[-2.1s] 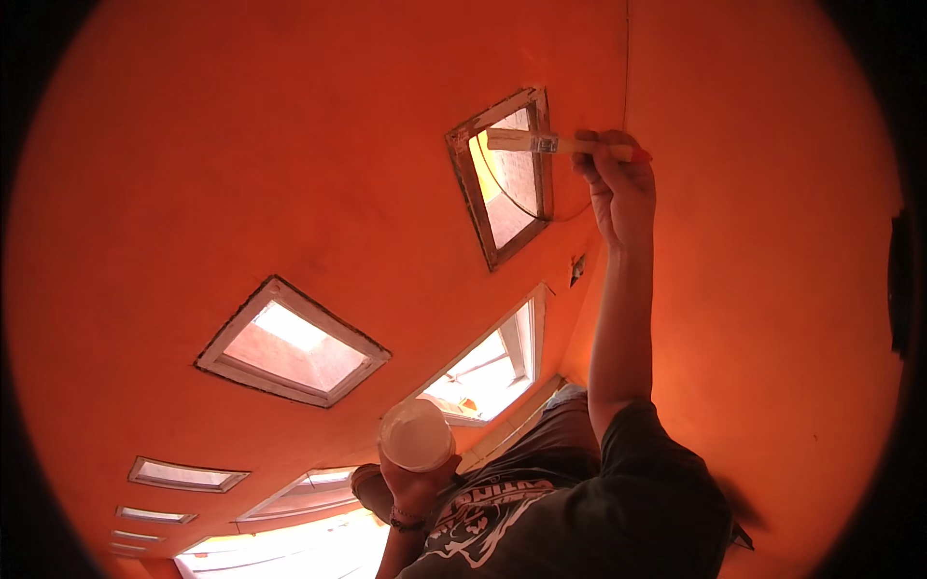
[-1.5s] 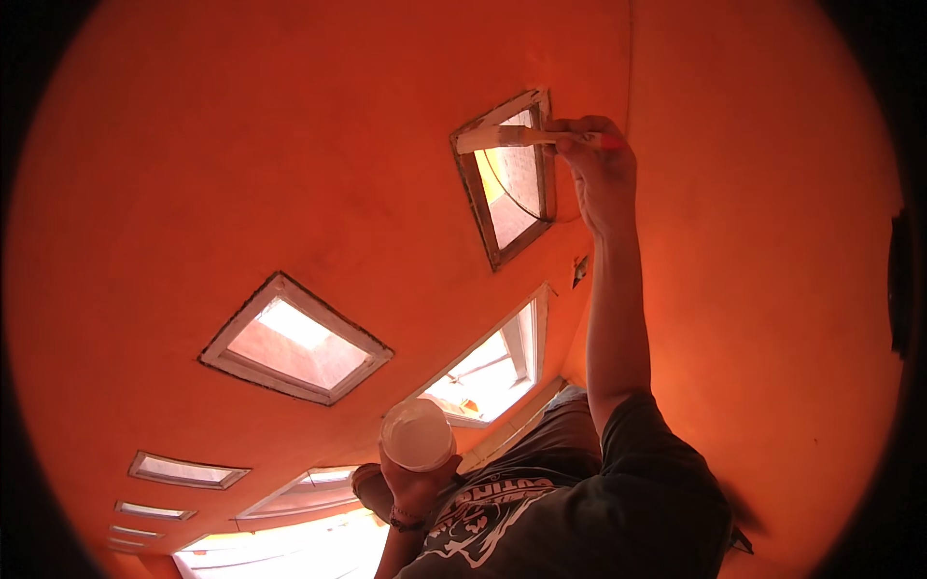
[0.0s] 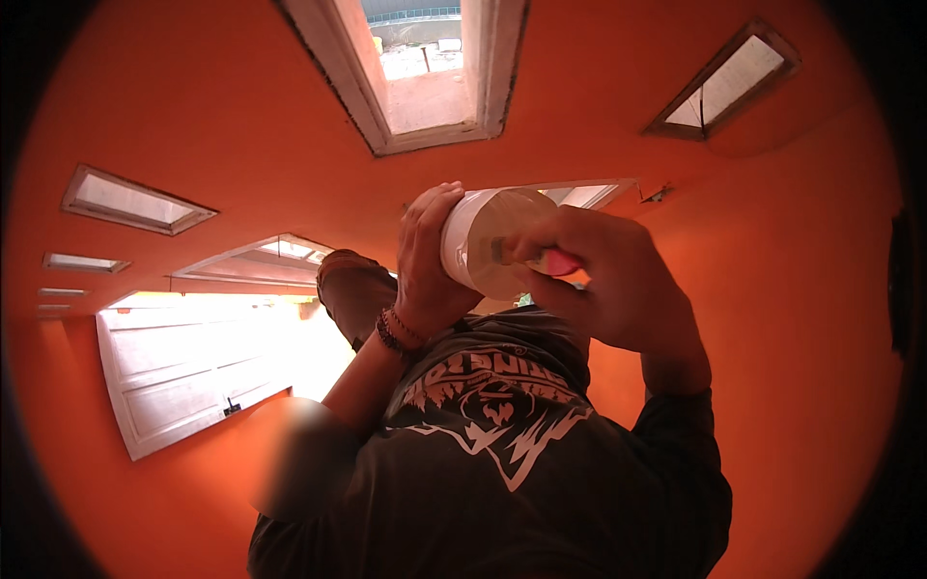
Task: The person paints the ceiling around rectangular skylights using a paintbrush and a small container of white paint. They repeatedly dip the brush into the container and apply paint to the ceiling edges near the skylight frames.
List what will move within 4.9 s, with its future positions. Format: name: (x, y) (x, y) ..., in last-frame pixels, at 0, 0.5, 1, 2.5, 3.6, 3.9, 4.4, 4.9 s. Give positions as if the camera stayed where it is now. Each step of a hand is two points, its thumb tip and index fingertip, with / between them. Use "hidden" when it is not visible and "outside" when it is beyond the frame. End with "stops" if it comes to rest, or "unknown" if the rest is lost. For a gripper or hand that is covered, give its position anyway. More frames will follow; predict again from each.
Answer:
wooden paintbrush with red tip: (533, 255) (526, 235) (520, 256) (792, 101) (798, 103) (798, 102) (783, 97) (789, 96)
small white paint container: (497, 242) (474, 244) (466, 249) (483, 235) stops
left hand: (508, 261)/(458, 190) (487, 261)/(433, 198) (478, 259)/(423, 204) (513, 289)/(477, 207) stops
right hand: (534, 280)/(531, 253) (527, 264)/(519, 234) (536, 264)/(513, 267) (809, 120)/(819, 115) (813, 118)/(820, 119) (811, 118)/(816, 119) (798, 115)/(804, 114) (803, 116)/(807, 115)

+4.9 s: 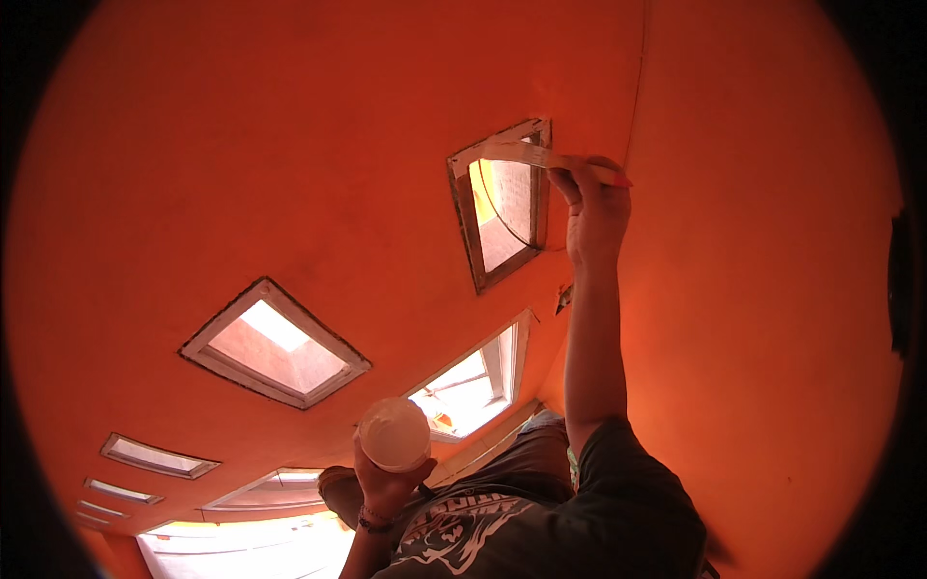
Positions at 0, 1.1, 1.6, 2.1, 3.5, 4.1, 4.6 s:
wooden paintbrush with red tip: (556, 161) (582, 151) (604, 187) (572, 191) (578, 182) (582, 197) (584, 192)
left hand: (434, 463)/(385, 422) (427, 461)/(380, 425) (433, 462)/(386, 426) (415, 458)/(386, 425) (429, 460)/(393, 425) stops
right hand: (578, 165)/(585, 156) (601, 154)/(607, 152) (622, 196)/(626, 196) (587, 201)/(593, 207) (592, 183)/(596, 210) (600, 199)/(602, 225) (602, 196)/(602, 224)

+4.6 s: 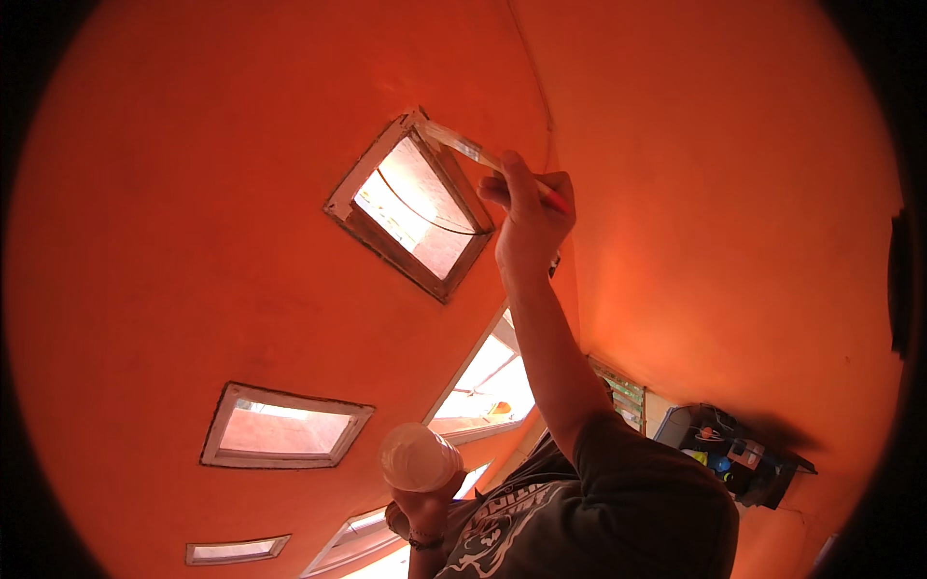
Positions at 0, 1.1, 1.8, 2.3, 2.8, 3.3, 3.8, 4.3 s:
wooden paintbrush with red tip: (492, 162) (493, 195) (486, 185) (491, 202) (512, 213) (504, 191) (514, 213) (487, 176)
right hand: (513, 157)/(529, 186) (512, 189)/(526, 212) (504, 179)/(518, 203) (507, 192)/(518, 214) (522, 204)/(535, 226) (519, 187)/(530, 212) (514, 200)/(535, 217) (475, 160)/(501, 176)

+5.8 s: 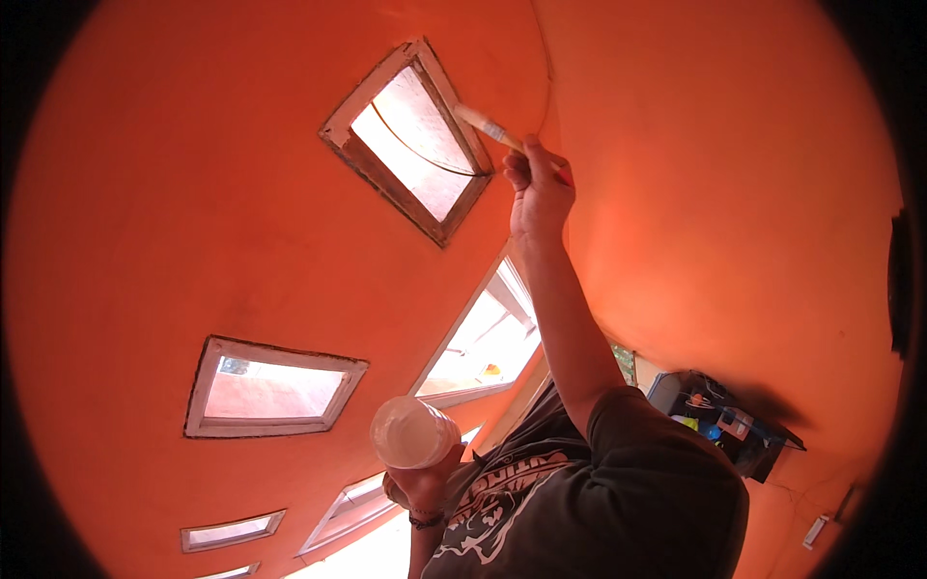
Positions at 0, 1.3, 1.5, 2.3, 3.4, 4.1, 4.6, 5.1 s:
wooden paintbrush with red tip: (513, 143) (514, 177) (511, 159) (510, 160) (424, 431) (394, 470) (386, 477) (382, 468)
small white paint container: (413, 433) (426, 422) (426, 420) (424, 423) (424, 424) (408, 458) stops
left hand: (456, 444)/(411, 418) (473, 433)/(431, 408) (472, 433)/(429, 408) (472, 436)/(434, 412) (456, 428)/(385, 417) (435, 456)/(365, 452) (430, 464)/(361, 462) (424, 459)/(361, 461)
right hand: (533, 143)/(530, 152) (529, 170)/(532, 183) (530, 153)/(533, 169) (528, 152)/(530, 169) (431, 435)/(424, 420) (404, 478)/(389, 476) (399, 481)/(384, 481) (385, 477)/(374, 461)

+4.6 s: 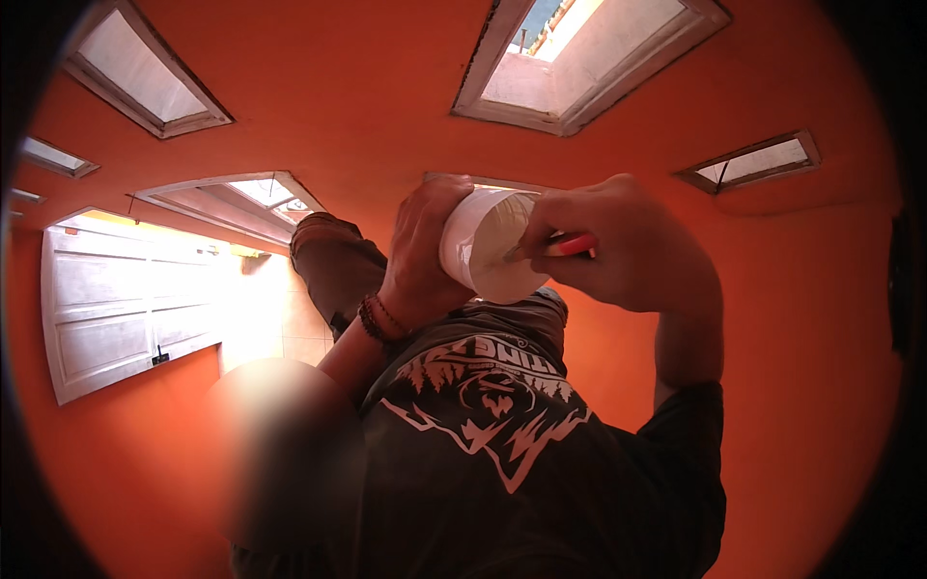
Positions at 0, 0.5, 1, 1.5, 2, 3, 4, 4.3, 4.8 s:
wooden paintbrush with red tip: (547, 248) (557, 236) (602, 226) (605, 219) (635, 217) (772, 184) (749, 183) (774, 187) (773, 194)
small white paint container: (495, 245) (503, 246) (506, 238) (518, 210) (507, 212) (505, 232) (495, 234) stops
left hand: (506, 270)/(468, 187) (506, 258)/(480, 188) (507, 257)/(475, 188) (517, 250)/(499, 171) (515, 257)/(509, 181) (516, 287)/(510, 217) (508, 293)/(503, 228) (514, 293)/(500, 226) (507, 291)/(509, 234)
right hand: (548, 266)/(550, 250) (541, 244)/(557, 219) (583, 222)/(609, 217) (642, 206)/(634, 220) (673, 222)/(656, 227) (776, 206)/(771, 191) (753, 201)/(745, 190) (777, 209)/(770, 195) (774, 218)/(767, 204)

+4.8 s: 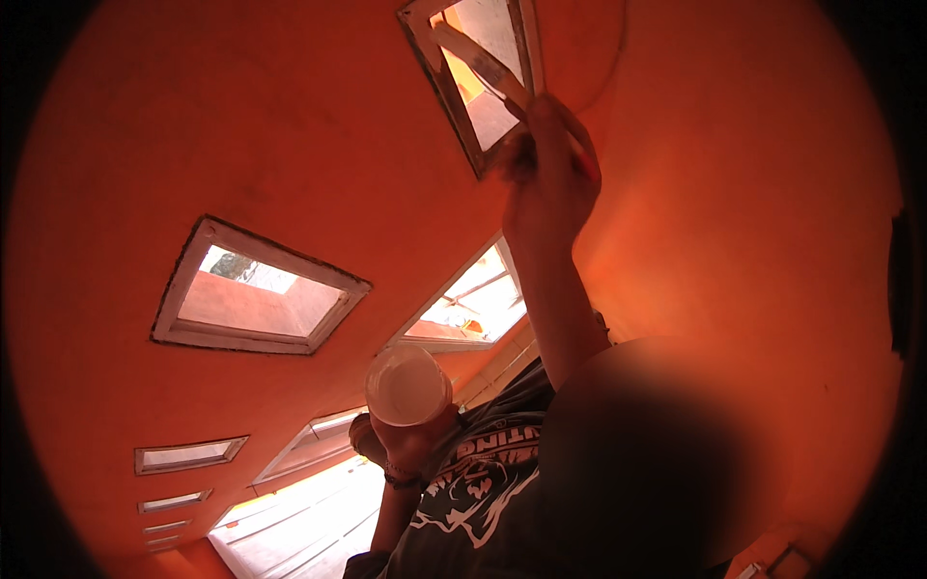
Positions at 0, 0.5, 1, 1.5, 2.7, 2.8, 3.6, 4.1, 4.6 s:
wooden paintbrush with red tip: (513, 88) (515, 99) (508, 136) (492, 115) (500, 145) (509, 155) (492, 128) (512, 162) (512, 163)
right hand: (543, 107)/(532, 97) (543, 116)/(532, 107) (531, 146)/(526, 141) (509, 122)/(501, 121) (515, 153)/(510, 149) (525, 161)/(522, 156) (510, 138)/(503, 135) (529, 167)/(525, 164) (527, 169)/(526, 166)

